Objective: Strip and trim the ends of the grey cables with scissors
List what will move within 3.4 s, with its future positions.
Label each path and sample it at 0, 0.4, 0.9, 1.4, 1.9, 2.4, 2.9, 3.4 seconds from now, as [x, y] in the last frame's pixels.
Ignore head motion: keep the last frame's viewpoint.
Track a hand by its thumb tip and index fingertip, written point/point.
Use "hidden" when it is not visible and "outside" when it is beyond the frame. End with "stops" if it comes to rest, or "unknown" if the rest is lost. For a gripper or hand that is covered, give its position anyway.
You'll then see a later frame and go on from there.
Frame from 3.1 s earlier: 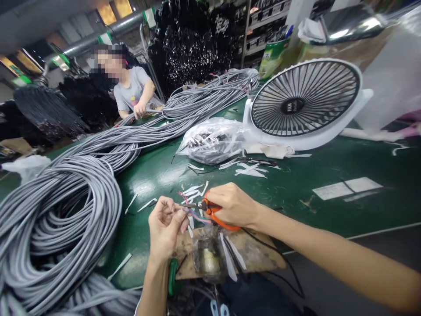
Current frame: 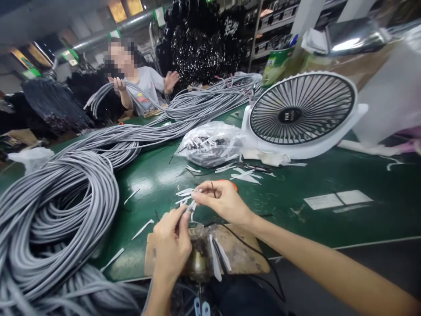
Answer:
grey cable: [183, 218] [175, 212] [179, 213] [179, 214] [177, 216] [176, 217] [183, 215] [175, 214]
left hand: [186, 213]/[191, 209] [181, 204]/[183, 194] [184, 205]/[184, 195] [184, 205]/[186, 195] [182, 206]/[184, 197] [181, 208]/[181, 199] [186, 210]/[187, 201] [179, 207]/[181, 200]
right hand: [188, 199]/[192, 198] [193, 190]/[194, 196] [192, 196]/[200, 213] [191, 198]/[200, 213] [191, 199]/[195, 211] [191, 200]/[195, 211] [190, 200]/[194, 215] [190, 200]/[197, 215]

